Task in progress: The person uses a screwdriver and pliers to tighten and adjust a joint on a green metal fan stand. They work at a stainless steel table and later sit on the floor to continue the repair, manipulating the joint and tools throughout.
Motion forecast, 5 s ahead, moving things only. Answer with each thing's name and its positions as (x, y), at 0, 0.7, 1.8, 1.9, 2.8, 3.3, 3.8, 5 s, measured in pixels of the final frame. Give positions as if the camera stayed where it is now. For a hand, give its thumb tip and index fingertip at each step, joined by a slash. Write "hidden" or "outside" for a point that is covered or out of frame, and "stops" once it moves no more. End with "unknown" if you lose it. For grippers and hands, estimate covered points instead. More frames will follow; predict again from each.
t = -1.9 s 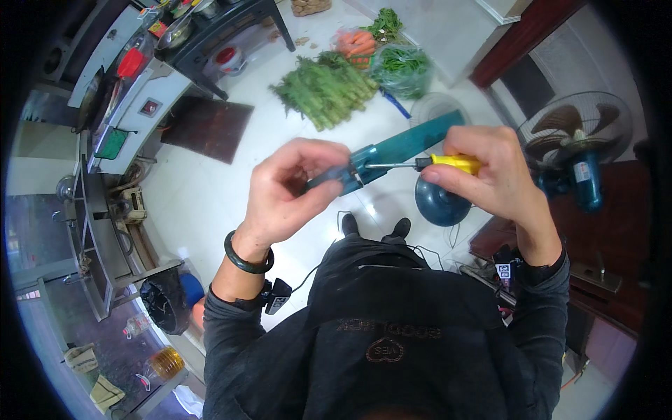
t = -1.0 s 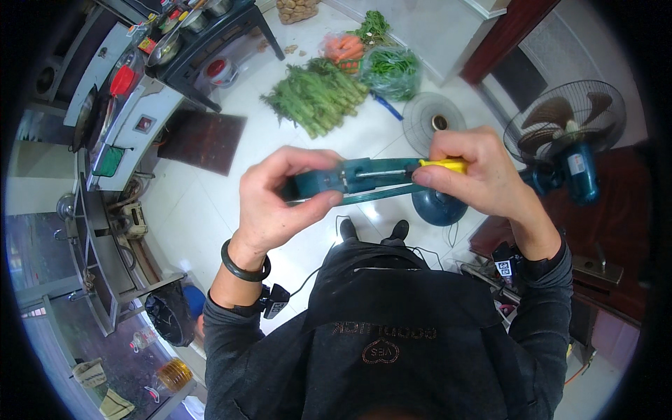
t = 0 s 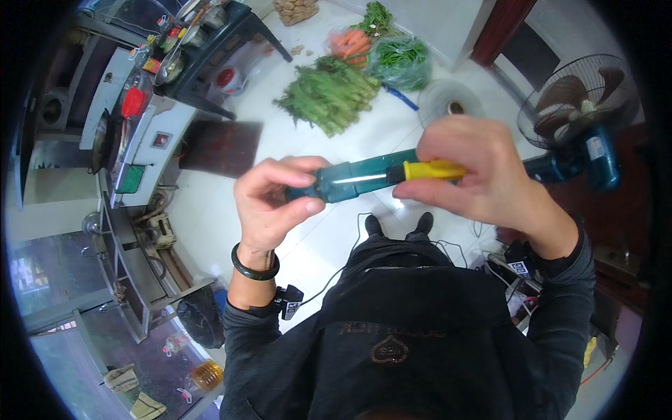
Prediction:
green fan guard ring: (362, 176) (371, 180) (377, 177) (382, 178) (366, 168) (370, 159) (382, 171) (386, 173)
yellow-handled screwdriver: (404, 172) (417, 187) (435, 171) (441, 172) (457, 162) (459, 154) (471, 165) (476, 163)
left hand: (320, 209)/(305, 181) (324, 215)/(307, 189) (353, 200)/(346, 175) (357, 199)/(352, 174) (385, 185)/(382, 145) (384, 185)/(378, 145) (394, 192)/(391, 155) (399, 190)/(386, 153)
right hand: (404, 189)/(425, 171) (421, 204)/(455, 183) (425, 171)/(448, 181) (432, 164)/(452, 183) (446, 141)/(458, 180) (441, 156)/(456, 139) (453, 169)/(471, 164) (457, 188)/(483, 159)

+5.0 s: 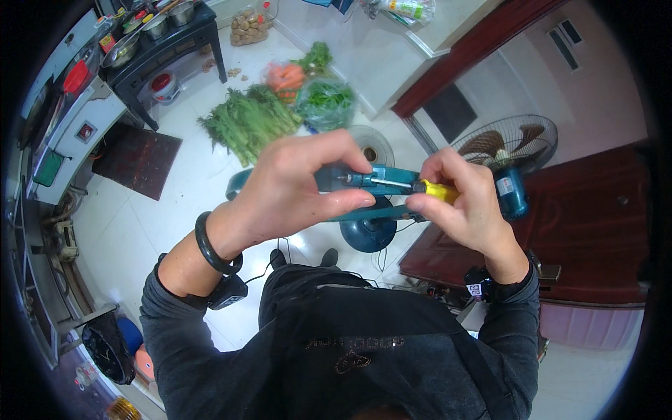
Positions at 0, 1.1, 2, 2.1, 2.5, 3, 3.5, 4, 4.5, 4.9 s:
green fan guard ring: (352, 191) (368, 171) (378, 173) (380, 172) (387, 176) (397, 197) (413, 214) (424, 318) (417, 405) outside
yellow-handled screwdriver: (423, 188) (438, 175) (444, 177) (444, 178) (448, 183) (450, 197) (453, 220) (447, 341) (418, 419) outside
left hand: (365, 205)/(361, 172) (385, 191)/(382, 157) (384, 184)/(388, 149) (384, 185)/(388, 151) (399, 195)/(400, 163) (410, 209)/(411, 173) (414, 226)/(417, 187) (415, 318)/(448, 295) (417, 404)/(444, 401) (432, 356)/(448, 345)
right hand: (407, 207)/(428, 186) (422, 186)/(437, 170) (421, 195)/(441, 170) (421, 196)/(440, 170) (424, 193)/(442, 173) (429, 202)/(440, 192) (435, 223)/(440, 209) (426, 338)/(448, 317) (405, 418)/(428, 412) outside

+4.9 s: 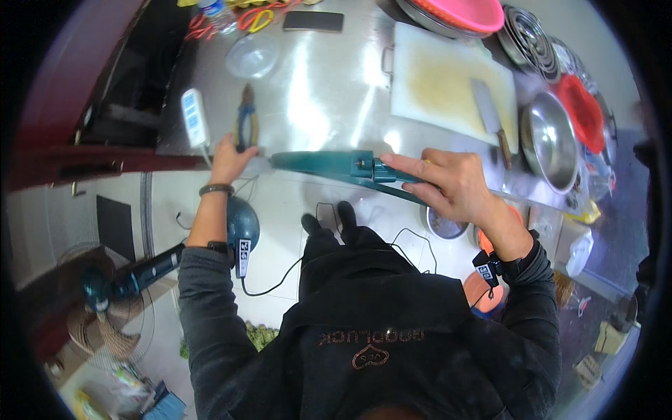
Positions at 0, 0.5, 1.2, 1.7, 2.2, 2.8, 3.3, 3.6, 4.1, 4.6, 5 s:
green fan guard ring: (368, 176) (363, 129) (364, 116) (344, 117) (339, 122) (341, 115) (345, 116) (346, 119) (348, 111) stops
yellow-handled screwdriver: (425, 166) hidden hidden hidden hidden hidden hidden hidden (371, 93) (376, 84) (383, 89)
blue and yellow pliers: (247, 115) (257, 100) (264, 103) stops
left hand: (256, 149)/(231, 133) (282, 110)/(270, 83) (335, 110)/(338, 93) (324, 109)/(325, 99) (322, 113)/(322, 102) (327, 103)/(327, 96) (332, 114)/(328, 100) (334, 114)/(329, 101) (337, 110)/(336, 94) (335, 108)/(336, 92) (336, 109)/(340, 89)
right hand: (412, 186)/(387, 158) (392, 113)/(371, 88) (387, 101)/(358, 76) (367, 105)/(339, 79) (363, 105)/(340, 93) (363, 109)/(335, 90) (364, 108)/(340, 85) (367, 114)/(350, 92) (370, 98)/(363, 86) (371, 94)/(371, 85) (375, 89)/(393, 95)

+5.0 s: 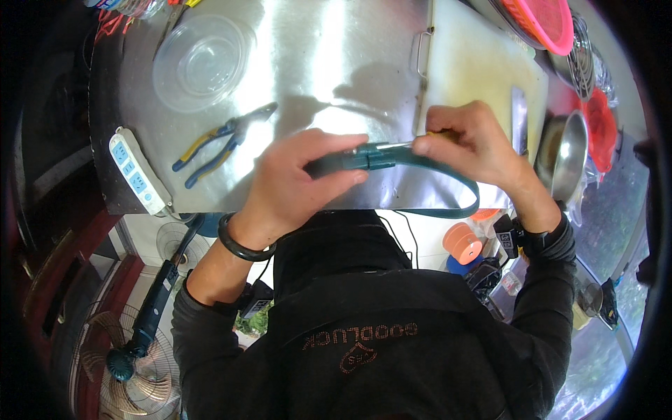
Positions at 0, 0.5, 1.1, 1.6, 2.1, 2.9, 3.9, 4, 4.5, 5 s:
green fan guard ring: (370, 184) (370, 181) (358, 170) (356, 177) (359, 172) (369, 228) hidden (581, 186) (424, 94) (401, 134)
yellow-handled screwdriver: (425, 140) (431, 139) (405, 128) (417, 138) (415, 128) (468, 200) (578, 371) (511, 309) (405, 184) (397, 218)
left hand: (353, 180)/(358, 140) (357, 173)/(364, 131) (333, 140)/(340, 109) (215, 169)/(215, 129) (292, 178)/(294, 147) (276, 244)/(285, 198) (399, 409)/outside (356, 246)/(420, 287) (324, 162)/(336, 158) (334, 180)/(341, 173)
right hand: (417, 146)/(436, 147) (423, 149)/(432, 147) (396, 140)/(414, 140) (408, 146)/(426, 142) (404, 141)/(420, 131) (440, 234)/(467, 192) (554, 373)/(597, 361) (486, 314)/(525, 310) (394, 188)/(412, 184) (386, 219)/(401, 217)

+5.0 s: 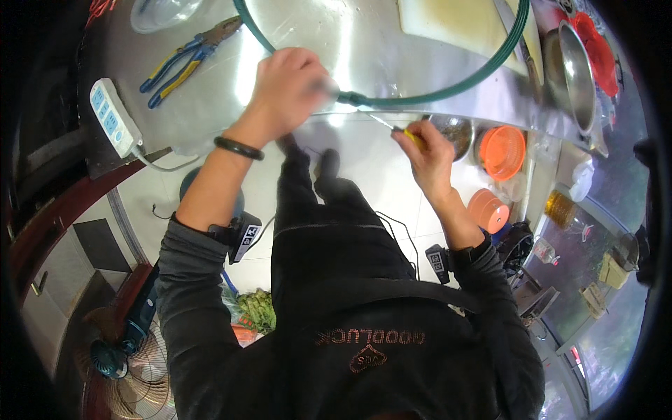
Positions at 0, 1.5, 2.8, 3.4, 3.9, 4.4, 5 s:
green fan guard ring: (380, 26) (374, 62) (360, 43) outside hidden hidden hidden
yellow-handled screwdriver: (404, 133) (389, 120) (390, 106) (519, 177) (557, 253) (558, 269) (557, 286)
left hand: (317, 92)/(324, 81) (315, 85)/(327, 79) (318, 77)/(334, 70) (380, 88)/(458, 99) (543, 195)/(594, 204) (501, 146)/(566, 145) (438, 233)/(607, 244)
right hand: (391, 135)/(409, 133) (373, 120)/(389, 108) (369, 115)/(370, 84) (472, 168)/(488, 130) (537, 267)/(521, 198) (537, 188)/(528, 188) (512, 279)/(572, 225)

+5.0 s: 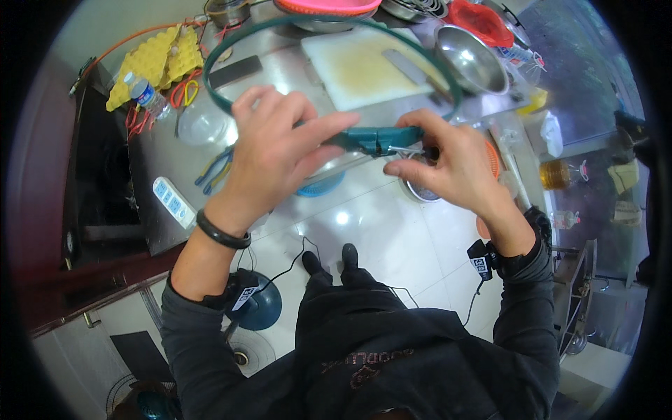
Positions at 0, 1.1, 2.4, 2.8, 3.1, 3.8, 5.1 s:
green fan guard ring: (334, 82) (408, 164) (395, 126) (414, 126) (424, 126) (356, 106) (386, 70)
yellow-handled screwdriver: (428, 155) (482, 202) (462, 168) (473, 167) (473, 173) (454, 139) (451, 129)
blue and yellow pliers: (218, 167) (218, 167) (218, 167) (218, 167) (218, 167) (218, 167) (308, 115)
left hand: (330, 154)/(352, 115) (416, 222)/(421, 168) (390, 179)/(386, 143) (400, 182)/(398, 147) (408, 187)/(407, 150) (222, 174)/(200, 163) (240, 148)/(271, 69)
right hand: (389, 164)/(402, 129) (443, 208)/(452, 160) (409, 182)/(422, 132) (422, 183)/(435, 134) (429, 179)/(433, 145) (432, 138)/(428, 116) (416, 125)/(418, 95)

